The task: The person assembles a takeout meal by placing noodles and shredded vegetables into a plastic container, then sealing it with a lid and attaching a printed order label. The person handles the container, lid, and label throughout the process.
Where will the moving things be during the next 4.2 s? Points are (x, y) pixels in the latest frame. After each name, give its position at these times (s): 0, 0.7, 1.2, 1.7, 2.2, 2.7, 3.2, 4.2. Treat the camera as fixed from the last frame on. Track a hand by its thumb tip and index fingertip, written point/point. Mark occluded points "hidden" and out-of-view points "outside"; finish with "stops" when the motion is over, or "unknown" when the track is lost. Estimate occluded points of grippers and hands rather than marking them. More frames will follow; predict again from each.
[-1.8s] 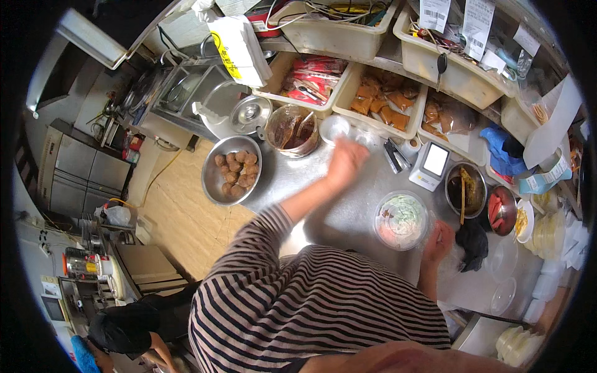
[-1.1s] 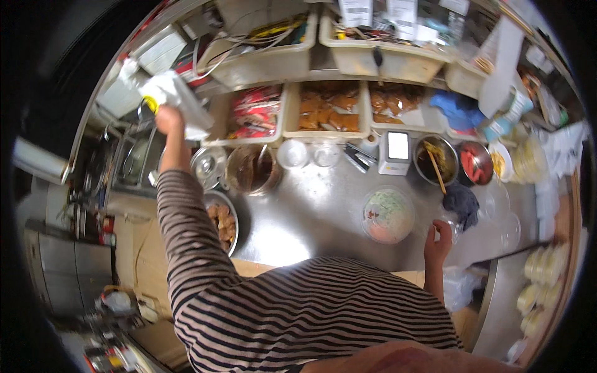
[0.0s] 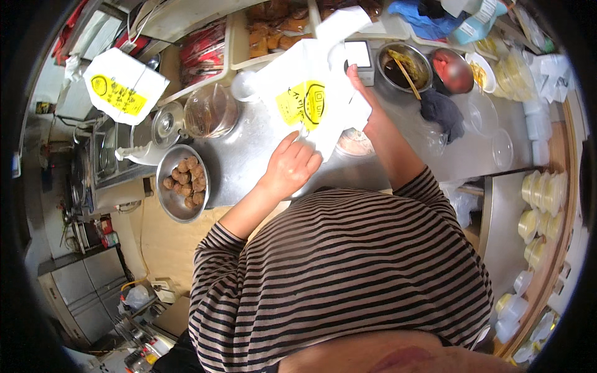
white plastic bag with yellow logo: (310, 93) (313, 138) (321, 147) (315, 149) (283, 136) (286, 146) (381, 146) (341, 133)
clear lidded container of noodles and vegetables: (354, 143) (354, 143) (354, 143) (354, 143) (358, 128) (383, 113) (331, 136) (337, 132)
left hand: (310, 160)/(309, 160) (264, 143)/(261, 143) (294, 143)/(280, 124) (268, 146)/(265, 138) (235, 144)/(231, 135) (249, 151)/(250, 151) (311, 133)/(316, 133) (292, 121)/(293, 125)
right hand: (347, 69)/(324, 78) (346, 118)/(340, 117) (337, 113)/(330, 112) (349, 119)/(348, 110) (377, 124)/(384, 123) (399, 125)/(390, 128) (358, 132)/(352, 139) (390, 108)/(387, 113)

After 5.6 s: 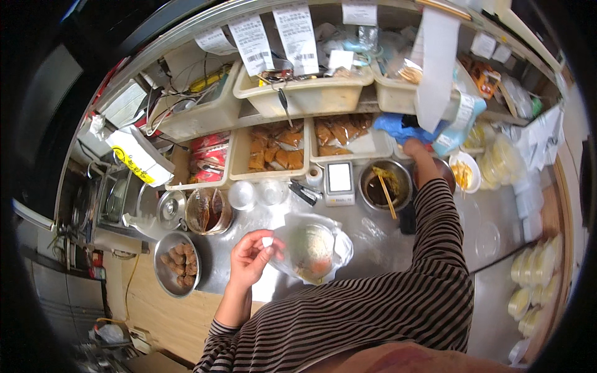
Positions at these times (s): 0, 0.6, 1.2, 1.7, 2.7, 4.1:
white plastic bag with yellow logo: (312, 250) (312, 248) (307, 249) (297, 246) (298, 256) (297, 257)
chopsticks in red wrapper: hidden hidden (383, 136) (310, 139) (294, 228) (301, 265)
brown sauce packet: hidden hidden hidden (289, 158) (280, 237) (311, 247)
left hand: (271, 250)/(271, 234) (273, 246)/(274, 233) (270, 247)/(271, 236) (261, 255)/(264, 247) (248, 251)/(232, 221) (254, 264)/(242, 234)
right hand: (402, 145)/(405, 142) (404, 138)/(406, 137) (385, 142)/(383, 138) (298, 144)/(297, 144) (303, 227)/(285, 221) (353, 244)/(353, 223)

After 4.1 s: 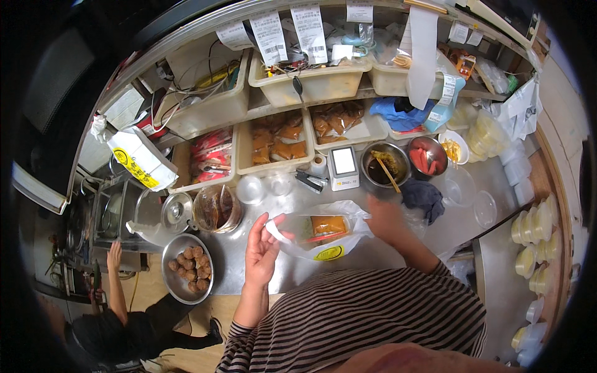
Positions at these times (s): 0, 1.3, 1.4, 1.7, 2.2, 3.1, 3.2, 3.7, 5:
printed order receipt: (309, 35) (309, 35) (309, 35) (309, 35) (309, 35) (342, 133) (342, 161) (338, 177) (440, 89)
left hand: (280, 245)/(266, 215) (282, 218)/(278, 212) (281, 220)/(280, 218) (294, 230)/(303, 221) (286, 224)/(283, 215) (265, 251)/(267, 251) (268, 249)/(270, 251) (279, 245)/(281, 246) outside
right hand: (367, 217)/(365, 198) (348, 251)/(356, 249) (355, 242)/(356, 245) (323, 225)/(309, 210) (338, 232)/(335, 226) (343, 134)/(340, 127) (341, 157)/(337, 152) (339, 181)/(337, 177) (427, 86)/(426, 79)

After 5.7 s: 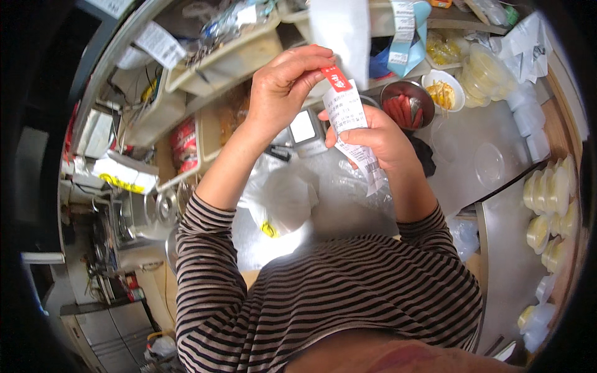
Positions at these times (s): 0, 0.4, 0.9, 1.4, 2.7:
printed order receipt: (352, 129) (317, 164) (278, 178) (291, 226) (292, 228)
red sticker: (335, 77) (287, 115) (254, 144) (267, 187) (278, 203)
left hand: (318, 73)/(331, 63) (282, 134)/(293, 126) (254, 161)/(257, 151) (255, 208)/(253, 201) (268, 201)/(268, 199)
right hand: (345, 134)/(325, 115) (297, 176)/(281, 158) (264, 170)/(261, 167) (278, 205)/(270, 206) (276, 206)/(276, 211)

